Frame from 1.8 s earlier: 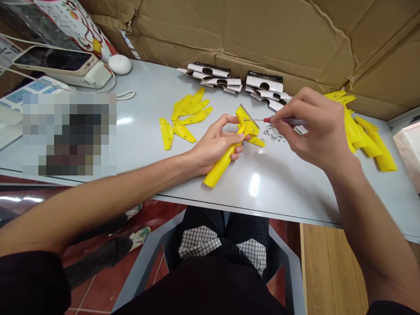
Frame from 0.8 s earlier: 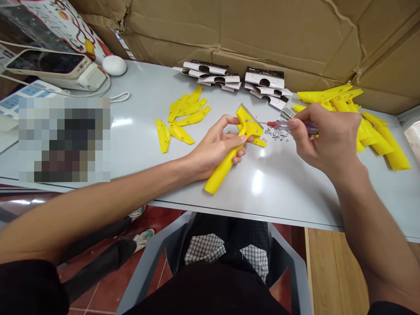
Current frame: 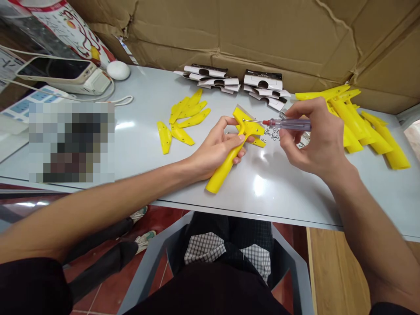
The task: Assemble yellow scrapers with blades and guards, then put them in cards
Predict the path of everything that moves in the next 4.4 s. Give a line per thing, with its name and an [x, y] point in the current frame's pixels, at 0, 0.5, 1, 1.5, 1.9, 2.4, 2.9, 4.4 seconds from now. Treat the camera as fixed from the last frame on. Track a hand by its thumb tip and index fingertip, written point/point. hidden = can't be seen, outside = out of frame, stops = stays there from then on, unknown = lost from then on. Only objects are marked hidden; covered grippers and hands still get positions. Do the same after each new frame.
right hand: [279, 131]/[281, 119] [279, 128]/[285, 119] [281, 123]/[280, 116] [277, 132]/[282, 119] [278, 127]/[289, 128] [284, 128]/[279, 130] [279, 133]/[283, 129] [279, 128]/[290, 128]

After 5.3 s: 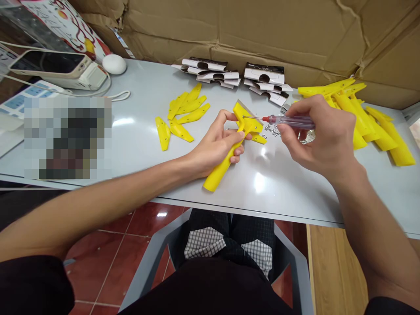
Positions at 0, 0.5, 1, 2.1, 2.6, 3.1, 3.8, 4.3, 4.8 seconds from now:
yellow scraper with blade and guard: [233, 149] [233, 150] [233, 150] [234, 153] [230, 137] [219, 111] [225, 113] [223, 106] [206, 82]
screwdriver with clear purple handle: [282, 121] [283, 123] [279, 123] [288, 125] [279, 131] [285, 139] [288, 145] [288, 145] hidden
black and white packaging card: [264, 73] [264, 73] [264, 73] [264, 73] [264, 73] [264, 73] [265, 73] [277, 64] [262, 110]
left hand: [252, 136]/[240, 120] [251, 135]/[240, 123] [250, 135]/[238, 124] [256, 139]/[240, 129] [242, 123]/[238, 117] [222, 89]/[215, 93] [227, 93]/[223, 95] [223, 85]/[218, 88] [195, 52]/[188, 58]
right hand: [280, 128]/[289, 124] [280, 130]/[281, 123] [276, 125]/[287, 129] [282, 124]/[282, 125] [280, 139]/[276, 140] [277, 143]/[282, 143] [277, 76]/[289, 87] [280, 77]/[296, 72] [275, 133]/[283, 130]

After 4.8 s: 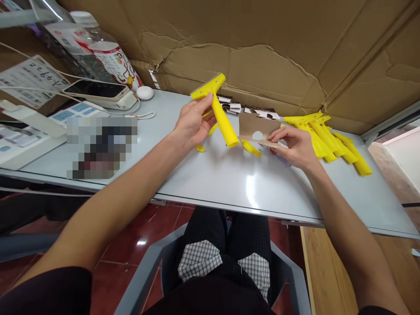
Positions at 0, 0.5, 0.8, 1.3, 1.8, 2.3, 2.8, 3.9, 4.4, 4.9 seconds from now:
yellow scraper with blade and guard: [219, 110] [230, 117] [230, 119] [233, 126] [252, 158] [254, 165] [255, 164] [256, 167] [247, 176] [240, 175]
black and white packaging card: [259, 129] [245, 147] [247, 149] [252, 147] [252, 140] [248, 137] [246, 134] [252, 139] [242, 146] [239, 146]
left hand: [214, 93]/[209, 96] [228, 107]/[218, 105] [230, 112]/[212, 94] [231, 117]/[222, 101] [243, 122]/[247, 123] [251, 146]/[248, 138] [246, 139]/[240, 123] [226, 129]/[226, 123] [230, 156]/[231, 153] [224, 158]/[227, 152]
right hand: [267, 146]/[273, 144] [259, 154]/[263, 151] [256, 154]/[268, 151] [258, 150]/[269, 147] [261, 143]/[270, 146] [257, 146]/[269, 130] [253, 156]/[265, 124] [254, 154]/[253, 138] [246, 165]/[242, 148] [252, 166]/[250, 148]

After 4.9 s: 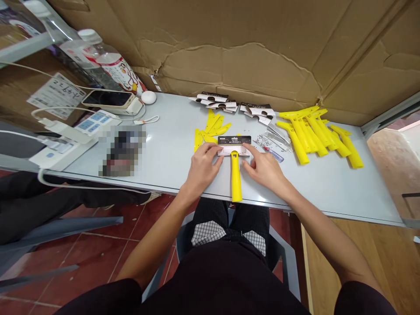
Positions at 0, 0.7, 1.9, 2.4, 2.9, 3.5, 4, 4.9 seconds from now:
yellow scraper with blade and guard: [236, 171] [235, 170] [222, 158] [175, 135] [173, 132] stops
black and white packaging card: [234, 145] [235, 145] [225, 137] [182, 116] [178, 114] stops
yellow T-shaped scraper body: [296, 142] [296, 142] [296, 142] [296, 142] [296, 142] [294, 140] [289, 141] [239, 156]
left hand: [221, 156]/[223, 150] [230, 176]/[223, 162] [224, 157]/[222, 141] [183, 130]/[181, 121] unknown
right hand: [246, 163]/[244, 146] [248, 182]/[254, 163] [249, 182]/[254, 164] [249, 182]/[254, 165] [253, 183]/[253, 170] [294, 152]/[303, 148] [290, 155]/[298, 152] [250, 169]/[253, 166]

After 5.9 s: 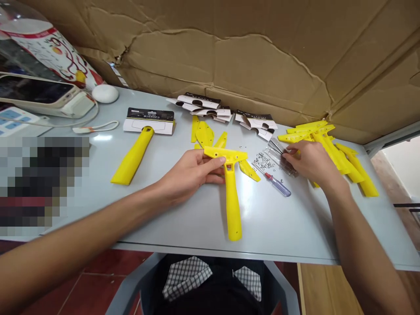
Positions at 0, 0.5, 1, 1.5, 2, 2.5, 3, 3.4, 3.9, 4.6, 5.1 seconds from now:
yellow T-shaped scraper body: [231, 187] [233, 192] [234, 192] [234, 193] [235, 200] [235, 204] stops
metal scraper blade: [278, 149] [279, 150] [280, 151] [262, 151] [241, 158] [244, 158] [234, 167] [236, 164] [241, 161] [258, 149] [229, 162]
left hand: [232, 158]/[232, 163] [237, 163]/[235, 167] [235, 162]/[235, 167] [237, 166]/[237, 170] [238, 174]/[241, 174] [239, 178]/[241, 178] [240, 179]/[241, 177] [240, 178]/[239, 180] [240, 178]/[240, 178] [240, 180]/[240, 182] [240, 179]/[240, 178]
right hand: [287, 154]/[285, 156] [293, 155]/[287, 155] [295, 154]/[287, 152] [269, 160]/[268, 158] [249, 164]/[248, 162] [250, 164]/[247, 160] [249, 172]/[248, 176] [247, 172]/[246, 174] [254, 167]/[243, 156] [261, 145]/[269, 135] [237, 168]/[246, 167]

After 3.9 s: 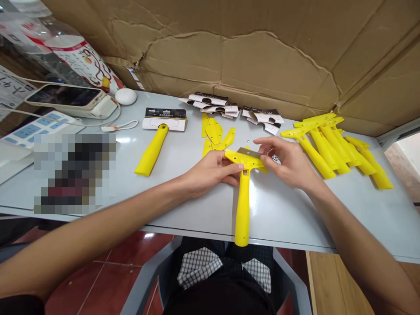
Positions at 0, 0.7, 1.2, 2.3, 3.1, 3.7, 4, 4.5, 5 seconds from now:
yellow T-shaped scraper body: [243, 192] [244, 194] [245, 192] [243, 192] [248, 190] [252, 188] [257, 182] stops
metal scraper blade: [249, 153] [265, 140] [238, 153] [244, 154] [246, 154] [250, 151] [258, 146] stops
yellow plastic guard plate: [207, 147] [207, 147] [207, 147] [207, 147] [207, 147] [207, 147] [207, 147] [204, 149] [217, 136]
left hand: [248, 168]/[248, 169] [249, 170]/[249, 172] [249, 168]/[249, 168] [235, 151]/[245, 158] [237, 155]/[239, 157] [217, 138]/[220, 137] [221, 157]/[225, 155] [199, 158]/[204, 151] [219, 150]/[224, 119]
right hand: [262, 158]/[251, 148] [268, 136]/[276, 127] [246, 158]/[254, 158] [254, 157]/[255, 155] [255, 156]/[257, 154] [259, 156]/[263, 152] [266, 150]/[270, 147] stops

